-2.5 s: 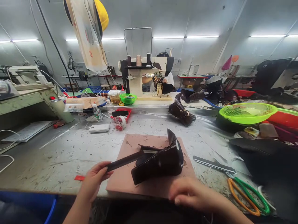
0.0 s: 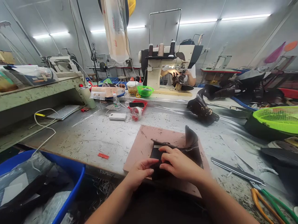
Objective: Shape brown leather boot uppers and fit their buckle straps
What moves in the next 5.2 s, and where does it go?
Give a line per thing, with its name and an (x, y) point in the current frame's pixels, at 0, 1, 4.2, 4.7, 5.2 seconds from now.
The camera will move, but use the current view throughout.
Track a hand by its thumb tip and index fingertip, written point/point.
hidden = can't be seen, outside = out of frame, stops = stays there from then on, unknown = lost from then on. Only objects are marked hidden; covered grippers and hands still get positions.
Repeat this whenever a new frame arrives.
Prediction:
dark brown leather boot upper: (181, 156) (186, 157) (219, 123) stops
black fabric lining piece: hidden hidden outside outside (274, 156)
left hand: (156, 172)/(158, 161) (166, 171)/(164, 172) unknown
right hand: (160, 164)/(164, 166) (179, 162)/(181, 168) outside outside outside

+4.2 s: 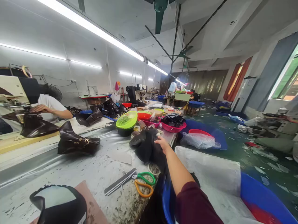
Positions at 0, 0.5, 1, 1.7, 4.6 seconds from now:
dark brown leather boot upper: (61, 205) (61, 205) (61, 205) (61, 205) outside
black fabric lining piece: (148, 144) (123, 150) outside outside outside
right hand: (154, 139)/(155, 139) (126, 142)/(130, 138) outside/(77, 222) outside unknown

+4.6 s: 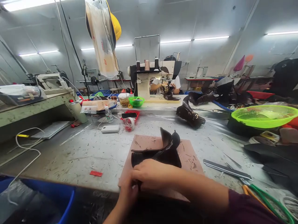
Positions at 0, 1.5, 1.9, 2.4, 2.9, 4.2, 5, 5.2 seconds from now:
dark brown leather boot upper: (157, 154) (204, 161) (200, 161) (197, 162) (199, 162) (222, 171) (215, 172) (218, 178)
black fabric lining piece: (171, 146) (192, 127) (189, 130) (186, 130) (189, 130) (201, 140) (223, 158) (224, 163)
left hand: (140, 180)/(141, 175) (201, 153)/(198, 158) (189, 149)/(190, 158) (192, 160)/(185, 152) (192, 151)/(190, 152) (201, 149)/(198, 152) (209, 164)/(209, 157) (203, 163)/(205, 159)
right hand: (141, 188)/(136, 182) (227, 172)/(225, 178) (214, 163)/(214, 166) (206, 154)/(210, 156) (205, 150)/(214, 154) (216, 149)/(217, 148) (245, 173)/(256, 177) (256, 174)/(258, 183)

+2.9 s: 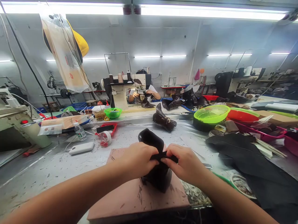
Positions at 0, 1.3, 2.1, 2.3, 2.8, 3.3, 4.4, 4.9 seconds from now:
dark brown leather boot upper: (157, 173) (165, 179) (166, 181) (166, 186) (160, 187) (157, 188) (155, 189) (154, 181)
black fabric lining piece: (152, 142) (157, 151) (179, 163) (178, 168) (176, 166) (173, 162) hidden hidden
left hand: (155, 162)/(154, 163) (158, 160)/(157, 163) (169, 172)/(168, 165) (165, 172)/(166, 167) (170, 170)/(166, 166) (165, 167)/(160, 164) (163, 164)/(159, 160) (165, 149)/(160, 145)
right hand: (164, 158)/(171, 161) (162, 158)/(168, 156) (193, 173)/(200, 175) (199, 173)/(199, 181) (191, 176)/(185, 175) (180, 175)/(182, 177) (174, 168)/(171, 165) (172, 158)/(172, 153)

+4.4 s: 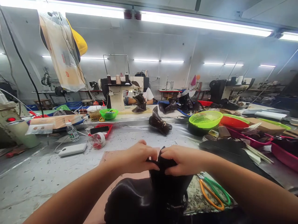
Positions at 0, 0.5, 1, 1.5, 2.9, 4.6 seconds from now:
dark brown leather boot upper: (147, 196) (146, 187) (147, 184) (148, 184) (149, 162) hidden
left hand: (156, 169)/(153, 165) (159, 153)/(154, 149) (155, 147)/(150, 145) (157, 147)/(147, 143) (141, 125)/(141, 128) unknown
right hand: (167, 174)/(164, 171) (165, 163)/(165, 158) (168, 157)/(167, 158) (169, 155)/(167, 152) outside/(126, 212) (159, 154)/(160, 158)

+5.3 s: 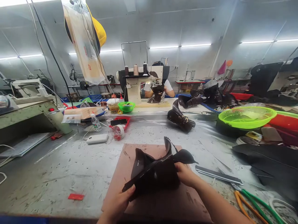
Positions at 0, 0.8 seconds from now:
left hand: (134, 185)/(138, 182) (134, 175)/(140, 172)
right hand: (171, 176)/(169, 180) (177, 175)/(176, 177)

